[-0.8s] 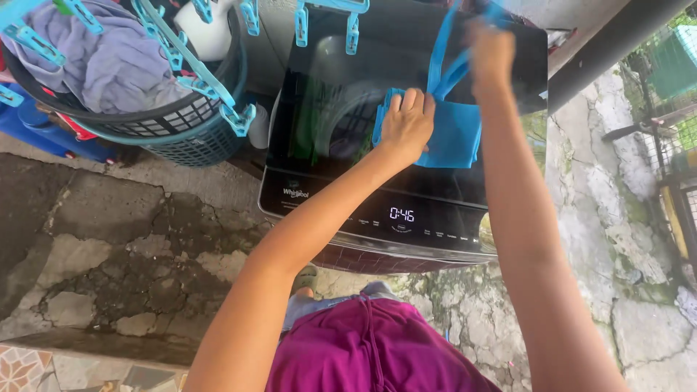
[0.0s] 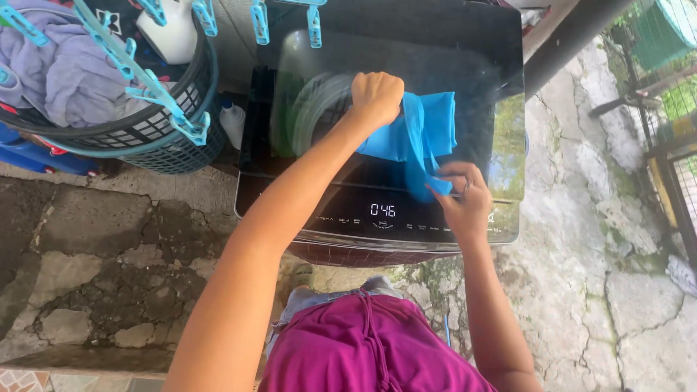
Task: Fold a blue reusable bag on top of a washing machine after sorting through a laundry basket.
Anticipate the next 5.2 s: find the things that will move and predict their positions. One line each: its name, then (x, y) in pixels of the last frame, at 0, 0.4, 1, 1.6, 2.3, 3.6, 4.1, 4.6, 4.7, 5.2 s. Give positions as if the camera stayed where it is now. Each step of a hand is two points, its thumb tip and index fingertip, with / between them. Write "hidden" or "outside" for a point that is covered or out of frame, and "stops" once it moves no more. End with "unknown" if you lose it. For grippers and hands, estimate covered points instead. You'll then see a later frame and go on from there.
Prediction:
blue reusable bag: (414, 128) (401, 121) (399, 118) (408, 136) (404, 141) (416, 195) (490, 140) (534, 179) (519, 186) (453, 181)
left hand: (390, 101)/(389, 99) (378, 103)/(379, 93) (389, 127)/(389, 85) (397, 131)/(392, 98) (394, 143)/(385, 103) (428, 151)/(435, 108) (382, 108)/(389, 94) (368, 125)/(364, 129) (357, 139)/(348, 147) (411, 192)/(429, 126)
right hand: (432, 183)/(433, 181) (403, 171)/(430, 171) (457, 171)/(456, 171) (522, 139)/(495, 136) (451, 172)/(454, 149) (411, 164)/(421, 140) (519, 137)/(548, 111) (505, 143)/(529, 118) (507, 139)/(532, 117) (454, 165)/(478, 136)

